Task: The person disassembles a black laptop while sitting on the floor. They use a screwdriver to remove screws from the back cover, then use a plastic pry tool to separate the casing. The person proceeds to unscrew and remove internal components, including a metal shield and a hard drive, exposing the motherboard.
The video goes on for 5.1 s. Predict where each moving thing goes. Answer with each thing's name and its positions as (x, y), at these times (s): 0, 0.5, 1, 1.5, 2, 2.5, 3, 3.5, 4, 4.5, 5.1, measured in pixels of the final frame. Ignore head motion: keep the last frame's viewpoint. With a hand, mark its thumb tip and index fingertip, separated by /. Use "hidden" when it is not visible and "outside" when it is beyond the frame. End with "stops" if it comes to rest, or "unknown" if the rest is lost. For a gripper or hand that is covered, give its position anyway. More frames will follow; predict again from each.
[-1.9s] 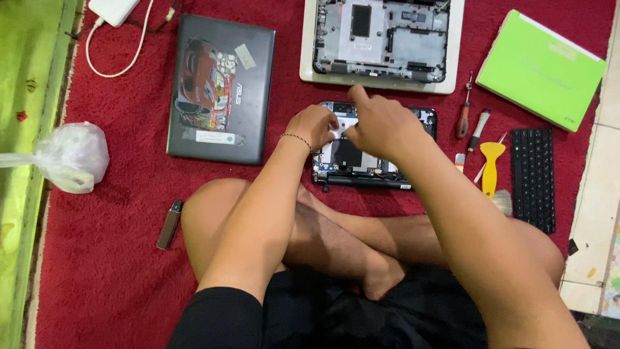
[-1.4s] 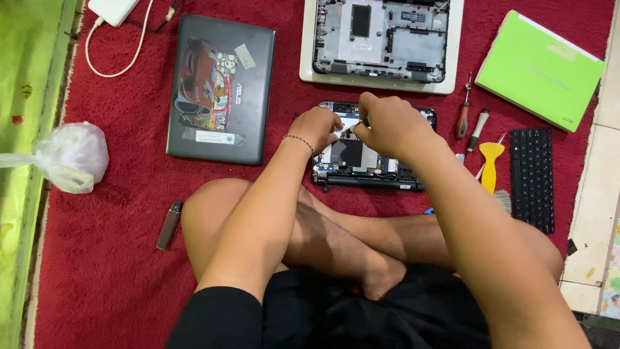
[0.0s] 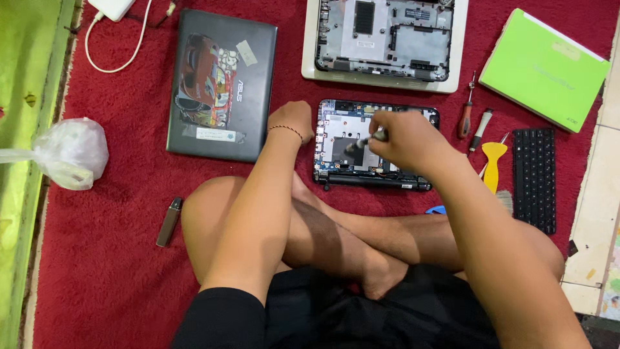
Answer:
silver and black screwdriver: (364, 142) (362, 154) (361, 156) (349, 153) (337, 149) (343, 152) (342, 152) (359, 149) (378, 157) (378, 157) (369, 162)
left hand: (310, 129)/(307, 127) (295, 124)/(293, 125) (296, 127)/(295, 128) (315, 128)/(315, 128) (328, 146)/(328, 138) (332, 154)/(334, 149) (333, 158)/(336, 152) (337, 162)/(341, 157) (305, 131)/(299, 133) (298, 127)/(296, 129) (298, 129)/(298, 131)
right hand: (371, 142)/(375, 135) (367, 152)/(372, 149) (363, 157)/(364, 153) (354, 162)/(347, 158) (350, 157)/(343, 139) (355, 158)/(344, 135) (352, 159)/(344, 136) (361, 146)/(365, 143) (385, 156)/(390, 151) (384, 156)/(389, 149) (371, 166)/(366, 164)

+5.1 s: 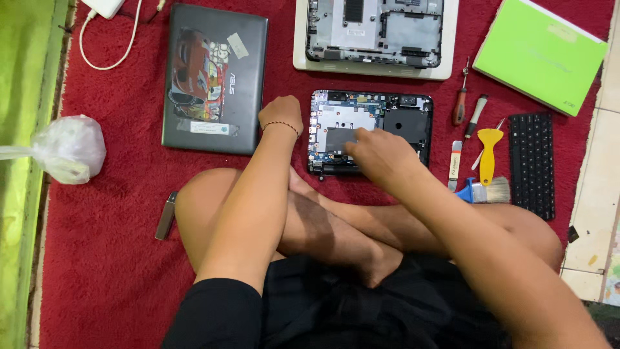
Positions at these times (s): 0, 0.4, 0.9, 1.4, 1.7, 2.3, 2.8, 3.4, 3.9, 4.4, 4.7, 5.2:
silver and black screwdriver: (356, 150) (345, 172) (346, 147) (354, 146) (357, 144) (426, 134) (466, 144) (509, 143) (509, 143) (509, 143) (509, 143) hidden
metal shield plate: (343, 132) (343, 132) (343, 132) (343, 132) (343, 132) (343, 132) (343, 132) (343, 132) (350, 130) (374, 136) (373, 135) (386, 48)
left hand: (291, 120)/(292, 122) (293, 119)/(291, 121) (334, 139)/(336, 137) (342, 149)/(346, 144) (344, 150)/(349, 146) (330, 137)/(327, 137) (296, 129)/(297, 133) (322, 135)/(321, 128) (329, 137)/(323, 120) (332, 102)/(345, 104) (341, 125)/(340, 101) (350, 79)/(345, 44)
right hand: (364, 154)/(359, 152) (361, 151)/(349, 134) (365, 149)/(360, 131) (368, 154)/(366, 135) (370, 150)/(371, 142) (418, 144)/(423, 135) (440, 147)/(446, 145) (369, 164)/(376, 148) (369, 154)/(377, 142) (408, 136)/(405, 129) (411, 135)/(417, 112) (415, 62)/(420, 56)

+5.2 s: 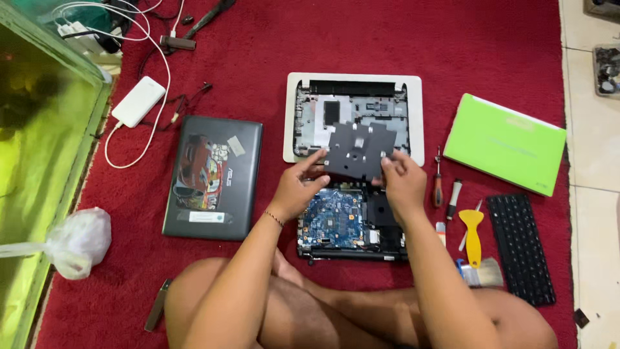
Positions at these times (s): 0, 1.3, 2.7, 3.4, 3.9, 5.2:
metal shield plate: (358, 150) (345, 124) stops
black hard drive caddy: (388, 210) (388, 210) (381, 200) (367, 147) (351, 119) (353, 122)
left hand: (327, 179)/(322, 150) (367, 247)/(368, 221) (353, 200)/(355, 195) (337, 170)/(337, 152) (339, 183)/(342, 175) (282, 216)/(280, 204)
right hand: (386, 160)/(390, 154) (398, 219)/(408, 205) (400, 208)/(406, 195) (388, 159)/(394, 148) (371, 124)/(374, 116) (418, 228)/(421, 212)

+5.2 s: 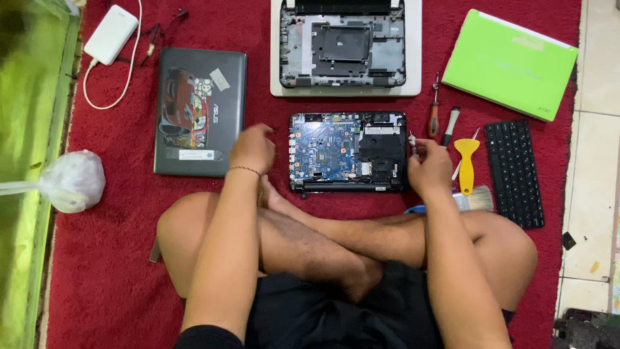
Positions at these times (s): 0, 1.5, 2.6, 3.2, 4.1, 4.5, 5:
silver and black screwdriver: (414, 146) (382, 168) (363, 175) (364, 175) (356, 180) (360, 181) (366, 176)
long black laptop battery: (341, 187) (341, 187) (341, 187) (341, 187) (341, 187) (352, 189) (356, 189)
left hand: (272, 149)/(270, 139) (321, 173)/(320, 167) (347, 183)/(344, 182) (345, 183)/(346, 183) (340, 196)/(340, 184) (338, 190)/(340, 184) (345, 192)/(353, 181)
right hand: (413, 159)/(416, 144) (375, 179)/(376, 173) (363, 184)/(361, 175) (363, 184)/(361, 176) (361, 195)/(362, 181) (366, 196)/(367, 181) (370, 191)/(372, 178)

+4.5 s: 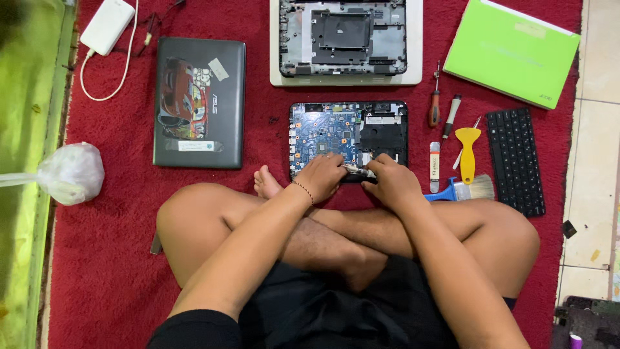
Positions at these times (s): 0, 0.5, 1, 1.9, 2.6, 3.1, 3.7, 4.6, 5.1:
silver and black screwdriver: (360, 172) (366, 167) (369, 167) (404, 142) (400, 94) (392, 96) (382, 147) (394, 139) (326, 165)
long black laptop battery: (353, 179) (356, 179) (356, 177) (358, 149) (345, 98) (341, 91) stops
left hand: (338, 181)/(340, 175) (345, 183)/(353, 172) (346, 183)/(349, 172) (338, 160)/(340, 145) (303, 109)/(304, 95) (297, 111)/(299, 87) (332, 186)/(332, 163) (305, 163)/(308, 163) (311, 165)/(313, 163)
right hand: (366, 186)/(367, 172) (371, 181)/(373, 169) (371, 177)/(370, 167) (383, 152)/(390, 142) (382, 104)/(390, 91) (385, 103)/(388, 96) (384, 156)/(383, 144) (389, 138)/(399, 130) (327, 174)/(325, 164)

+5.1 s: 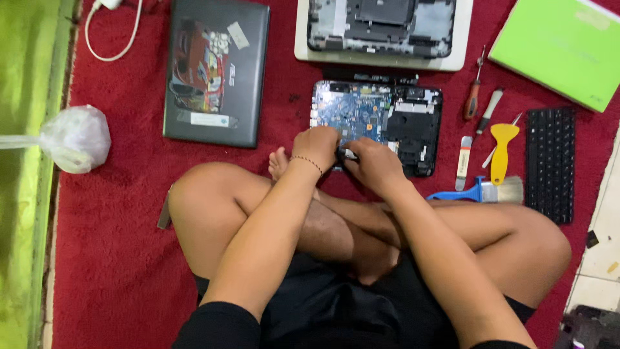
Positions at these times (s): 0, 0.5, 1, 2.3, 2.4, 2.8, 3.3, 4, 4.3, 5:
silver and black screwdriver: (349, 153) (346, 155) (343, 153) (345, 157) (341, 158) (336, 165) (343, 161) (343, 164) (344, 166) (350, 164)
left hand: (331, 151)/(334, 150) (331, 150)/(333, 151) (330, 152)/(328, 148) (325, 154)/(329, 153) (324, 154)/(329, 153) (323, 153)/(330, 154) (330, 156)/(333, 153) (328, 157)/(330, 158) (325, 158)/(329, 160) (332, 163)/(335, 163)
right hand: (348, 163)/(348, 152) (348, 162)/(347, 155) (350, 165)/(348, 158) (354, 166)/(346, 159) (352, 165)/(346, 161) (345, 163)/(343, 160) (349, 169)/(347, 156) (350, 168)/(347, 163) (350, 172)/(350, 167) (347, 171)/(348, 160)

